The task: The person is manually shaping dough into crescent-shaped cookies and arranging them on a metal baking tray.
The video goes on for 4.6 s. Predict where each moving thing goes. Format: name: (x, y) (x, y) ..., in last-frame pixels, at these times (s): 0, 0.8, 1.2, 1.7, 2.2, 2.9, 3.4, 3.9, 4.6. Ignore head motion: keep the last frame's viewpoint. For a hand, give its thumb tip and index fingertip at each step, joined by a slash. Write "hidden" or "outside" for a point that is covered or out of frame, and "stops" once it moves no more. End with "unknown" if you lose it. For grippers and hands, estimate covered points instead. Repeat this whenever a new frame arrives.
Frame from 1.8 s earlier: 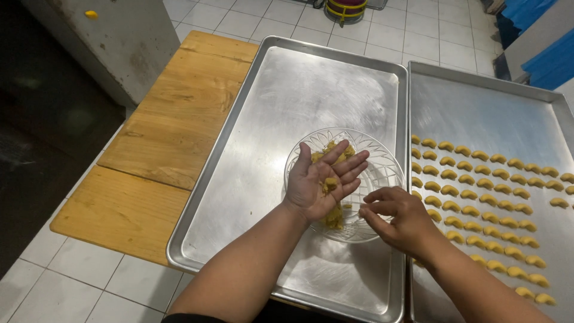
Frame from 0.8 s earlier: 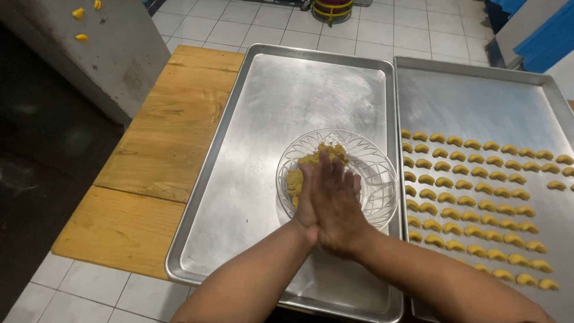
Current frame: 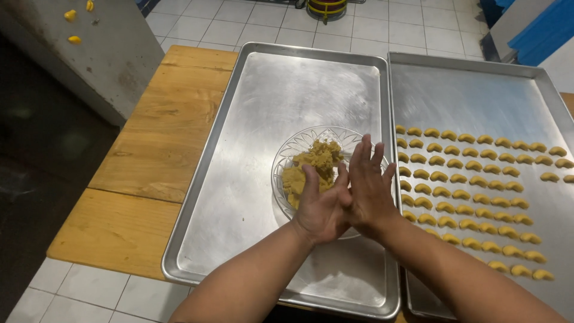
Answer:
left hand: (295, 165)/(356, 156) (302, 155)/(346, 167) (310, 161)/(371, 172) (303, 162)/(360, 177) (293, 162)/(335, 167) (298, 160)/(364, 167) (300, 160)/(363, 161) (305, 176)/(356, 163) (317, 191)/(354, 153)
right hand: (339, 200)/(358, 146) (307, 243)/(321, 170) (328, 192)/(340, 149) (372, 163)/(350, 177) (315, 254)/(313, 177) (344, 199)/(352, 150) (347, 194)/(361, 140) (360, 189)/(370, 136) (332, 243)/(351, 164)

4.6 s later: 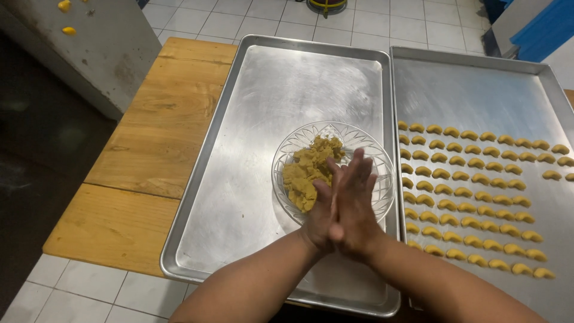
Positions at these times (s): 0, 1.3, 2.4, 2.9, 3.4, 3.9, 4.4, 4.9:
small yellow dough piece: hidden hidden (403, 246) (491, 250) (549, 267) (552, 271) (538, 268) (528, 262)
left hand: (319, 188)/(357, 149) (307, 164)/(351, 143) (419, 191)/(410, 177) (495, 206)/(507, 209) outside (557, 209)/(554, 224) (547, 210)/(540, 218) (538, 206)/(535, 216)
right hand: (334, 241)/(353, 161) (336, 208)/(355, 150) (399, 255)/(401, 249) (495, 255)/(497, 250) (548, 277)/(554, 261) (562, 283)/(571, 267) (541, 280)/(554, 258) (548, 272)/(545, 261)

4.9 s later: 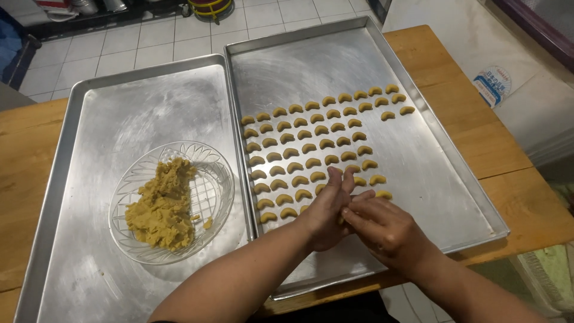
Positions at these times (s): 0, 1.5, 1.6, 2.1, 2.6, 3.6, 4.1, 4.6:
small yellow dough piece: (342, 217) hidden hidden hidden hidden (310, 196) (319, 195) (361, 156)
left hand: (327, 165)/(357, 167) (273, 160)/(342, 146) (283, 158)/(335, 149) (265, 211)/(330, 129) (270, 165)/(331, 141) (272, 156)/(313, 146) (311, 166)/(324, 155) (317, 170)/(323, 158)
right hand: (354, 221)/(344, 214) (324, 187)/(349, 123) (309, 218)/(336, 130) (301, 225)/(330, 135) (297, 228)/(325, 141) (315, 199)/(314, 188) (329, 199)/(324, 191) (365, 164)/(366, 151)

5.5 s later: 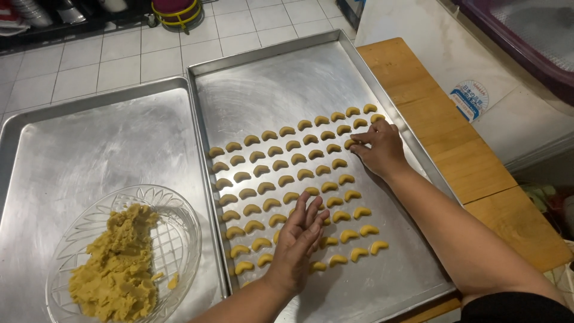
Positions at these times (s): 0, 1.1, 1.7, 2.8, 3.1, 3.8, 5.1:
small yellow dough piece: (351, 144) hidden (324, 156) stops
small yellow dough piece: hidden hidden hidden (136, 255) (128, 279) (106, 278) hidden
left hand: (318, 226)/(306, 193) (247, 220)/(241, 192) (72, 241)/(75, 220) (63, 245)/(94, 217) (98, 245)/(155, 224) (49, 250)/(110, 221) outside/(72, 233)
right hand: (351, 146)/(352, 136) (302, 172)/(295, 163) (170, 221)/(133, 206) (141, 269)/(141, 260) (129, 286)/(124, 276) (141, 273)/(131, 261) outside/(87, 237)

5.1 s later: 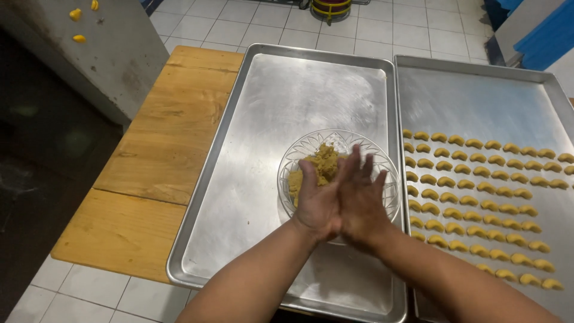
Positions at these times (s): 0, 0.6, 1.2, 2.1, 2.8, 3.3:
left hand: (291, 164)/(363, 149) (305, 166)/(382, 155) (311, 163)/(392, 167) (294, 162)/(353, 150) (279, 156)/(341, 143) (284, 159)/(350, 145)
right hand: (324, 225)/(347, 157) (347, 203)/(374, 142) (337, 205)/(367, 140) (342, 196)/(368, 145) (387, 158)/(378, 153) (362, 194)/(360, 193)

